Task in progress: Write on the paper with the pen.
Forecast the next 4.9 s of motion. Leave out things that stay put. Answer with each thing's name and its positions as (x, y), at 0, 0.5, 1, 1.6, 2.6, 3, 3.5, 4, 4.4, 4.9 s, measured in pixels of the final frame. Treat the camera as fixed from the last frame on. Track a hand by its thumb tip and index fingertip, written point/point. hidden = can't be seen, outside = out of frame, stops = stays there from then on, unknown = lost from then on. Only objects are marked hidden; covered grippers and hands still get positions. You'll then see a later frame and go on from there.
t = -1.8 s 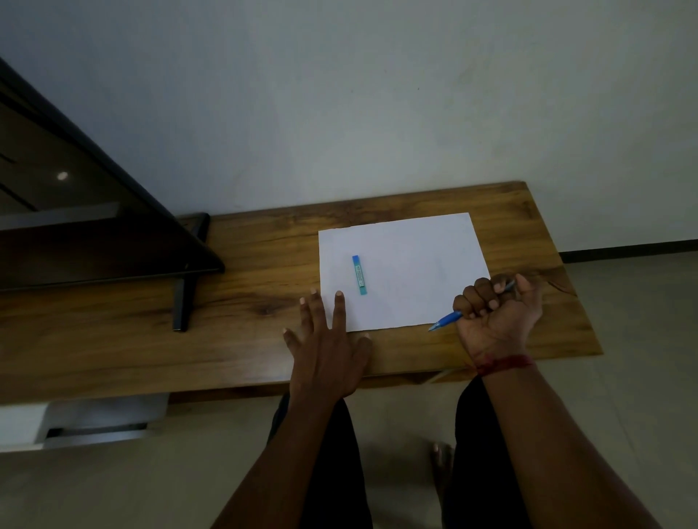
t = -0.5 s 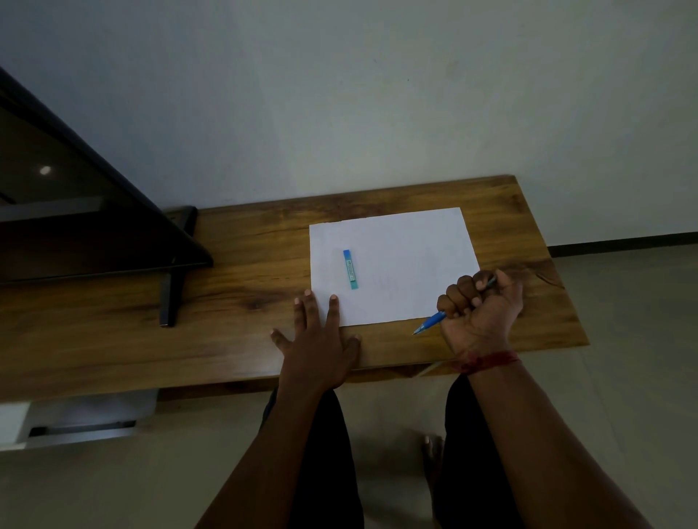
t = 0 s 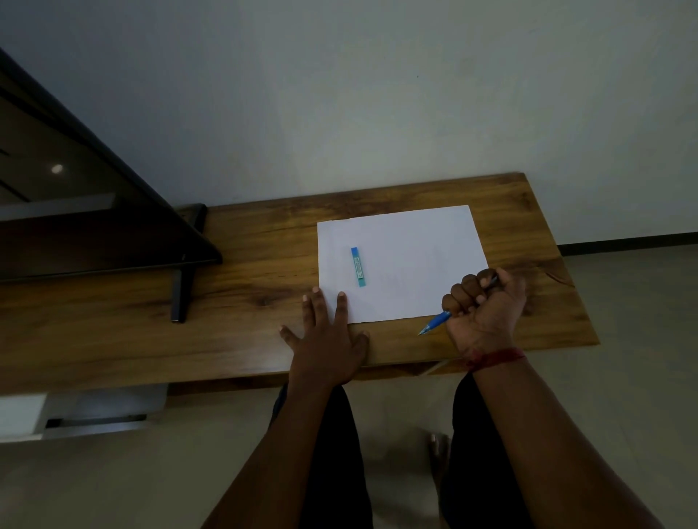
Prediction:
right hand: (490, 271)/(482, 286) (504, 269)/(494, 283) (506, 271)/(493, 285) (496, 272)/(487, 285) (495, 269)/(487, 282) (494, 269)/(487, 281) (498, 272)/(488, 284) stops

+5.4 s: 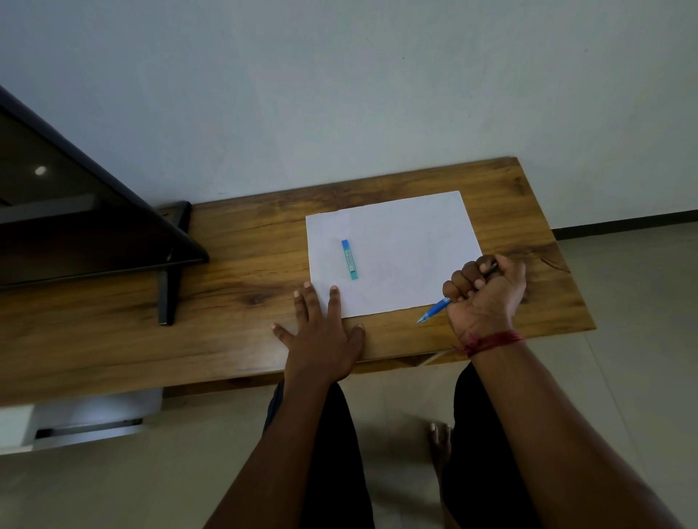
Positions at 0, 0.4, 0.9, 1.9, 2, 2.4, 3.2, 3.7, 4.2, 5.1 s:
blue pen: (458, 292) (464, 282) (462, 276) stops
right hand: (490, 263)/(484, 273) (495, 257)/(489, 266) (494, 250)/(486, 258) stops

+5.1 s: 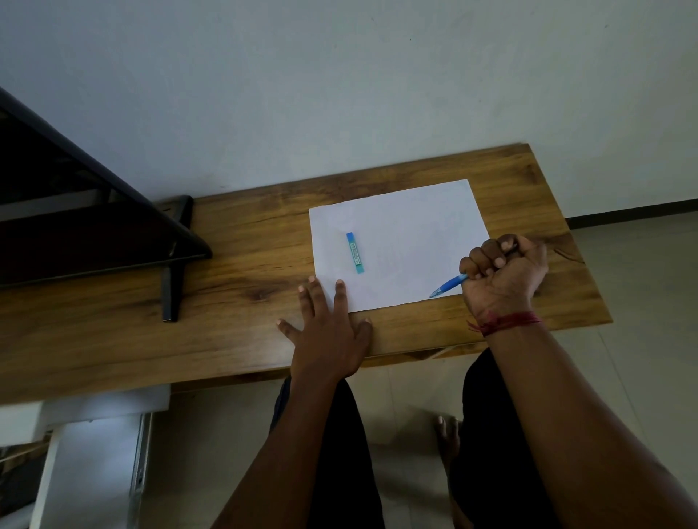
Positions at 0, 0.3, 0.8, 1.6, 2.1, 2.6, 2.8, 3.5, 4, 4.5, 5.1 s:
blue pen: (473, 270) (473, 270) (473, 270) (473, 270) (471, 272) (470, 272) (471, 272) (472, 268) (453, 259) (439, 257) (411, 245)
right hand: (506, 245)/(502, 252) (505, 244)/(504, 252) (507, 244)/(503, 251) (505, 243)/(500, 250) (503, 244)/(499, 250) (504, 243)/(498, 250) (504, 244)/(500, 250) (506, 241)/(499, 245) (462, 241)/(464, 223) (449, 232)/(440, 227) (402, 235)/(413, 212)

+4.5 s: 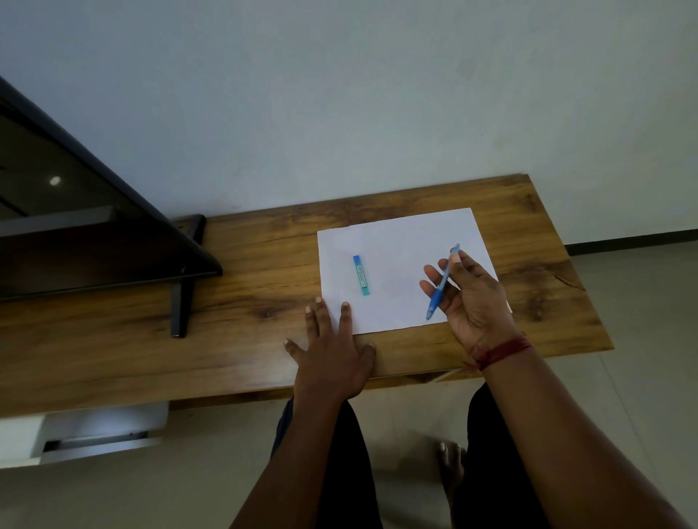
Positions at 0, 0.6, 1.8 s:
blue pen: (443, 281) (416, 269) (415, 273)
right hand: (453, 258)/(444, 253) (407, 259)/(417, 237) (404, 257)/(417, 254)

